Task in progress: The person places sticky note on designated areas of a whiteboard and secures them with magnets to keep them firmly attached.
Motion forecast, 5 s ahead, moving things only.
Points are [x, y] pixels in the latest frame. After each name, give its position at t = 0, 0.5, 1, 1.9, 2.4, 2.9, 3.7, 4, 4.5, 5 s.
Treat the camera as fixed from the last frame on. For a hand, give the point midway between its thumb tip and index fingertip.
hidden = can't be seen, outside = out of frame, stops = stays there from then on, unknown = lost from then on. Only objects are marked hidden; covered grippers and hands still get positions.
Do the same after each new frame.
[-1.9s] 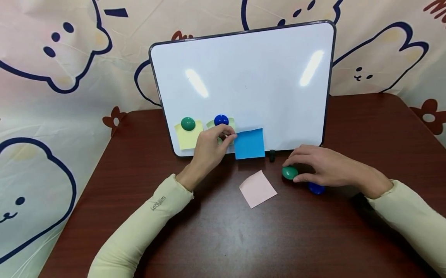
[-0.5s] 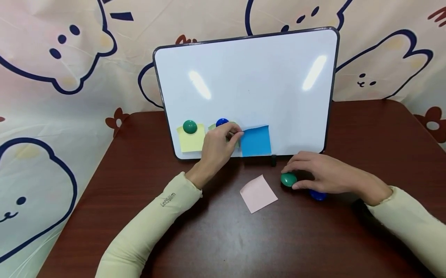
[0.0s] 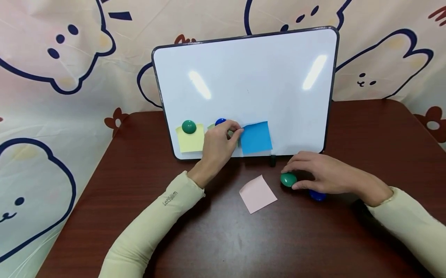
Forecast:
green round magnet: [289, 179] [289, 180] [289, 179] [288, 179] [289, 168] [288, 164] [288, 164] [290, 158] [289, 154] [282, 153]
right hand: [283, 182] [283, 182] [283, 182] [283, 180] [284, 171] [284, 167] [283, 166] [286, 161] [285, 156] [278, 155]

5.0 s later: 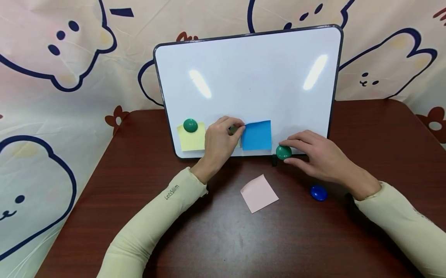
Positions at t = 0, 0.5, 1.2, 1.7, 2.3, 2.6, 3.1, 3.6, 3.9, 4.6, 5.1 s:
green round magnet: [284, 152] [287, 146] [285, 141] [281, 140] [279, 139] [280, 139] [280, 138] [276, 137] [273, 137] [267, 135] [265, 133]
right hand: [280, 155] [283, 149] [281, 145] [278, 143] [276, 143] [277, 142] [276, 141] [272, 140] [270, 140] [263, 138] [261, 136]

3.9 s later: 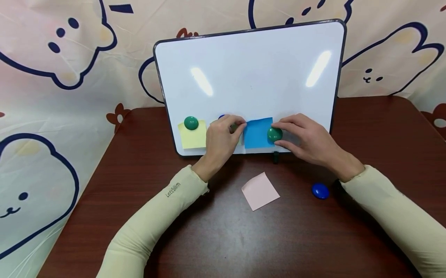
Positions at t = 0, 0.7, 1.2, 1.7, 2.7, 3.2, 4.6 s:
green round magnet: [275, 134] [268, 132] [266, 130] [264, 128] [259, 123] stops
left hand: [241, 123] [242, 123] [242, 123] [242, 123] [242, 123] [242, 123] [246, 157]
right hand: [271, 137] [264, 135] [262, 133] [259, 130] [254, 125] [253, 124] [273, 140]

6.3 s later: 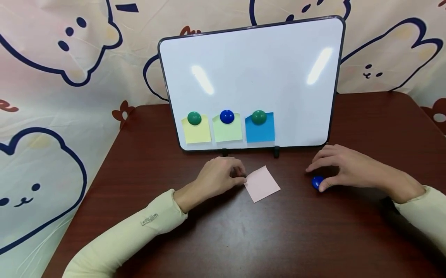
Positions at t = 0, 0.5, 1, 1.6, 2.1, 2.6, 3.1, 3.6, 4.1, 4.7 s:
pink sticky note: [262, 184] [262, 184] [262, 184] [262, 186] [255, 188] [254, 188] [251, 187] [254, 182] [254, 179] [252, 179]
blue round magnet: [318, 182] [318, 182] [320, 183] [318, 184] [313, 176] stops
left hand: [241, 179] [242, 182] [241, 180] [242, 177] [241, 173] [242, 173] [242, 170] [242, 167] stops

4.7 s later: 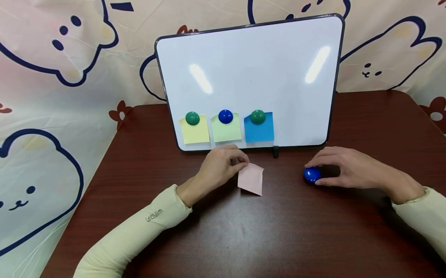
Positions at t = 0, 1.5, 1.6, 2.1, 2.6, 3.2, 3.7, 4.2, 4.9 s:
pink sticky note: [251, 179] [261, 173] [262, 173] [264, 167] [268, 161] [273, 146] [275, 141] [276, 140] [279, 137]
left hand: [243, 164] [246, 160] [247, 159] [248, 154] [252, 149] [254, 137] [257, 132] [258, 130] [261, 127]

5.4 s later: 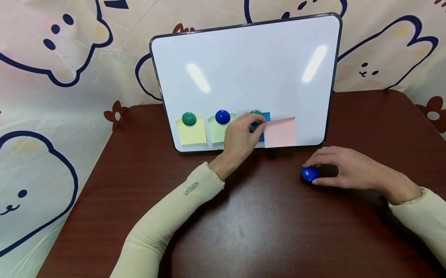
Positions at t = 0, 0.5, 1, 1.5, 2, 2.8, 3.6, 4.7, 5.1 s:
pink sticky note: [280, 133] [282, 130] [282, 129] [285, 129] [288, 127] stops
blue round magnet: [310, 174] [310, 173] [310, 174] [310, 174] [310, 175] [310, 174] [310, 164] [308, 146] [306, 143]
left hand: [262, 123] [263, 121] [264, 119] [268, 119] [271, 117] stops

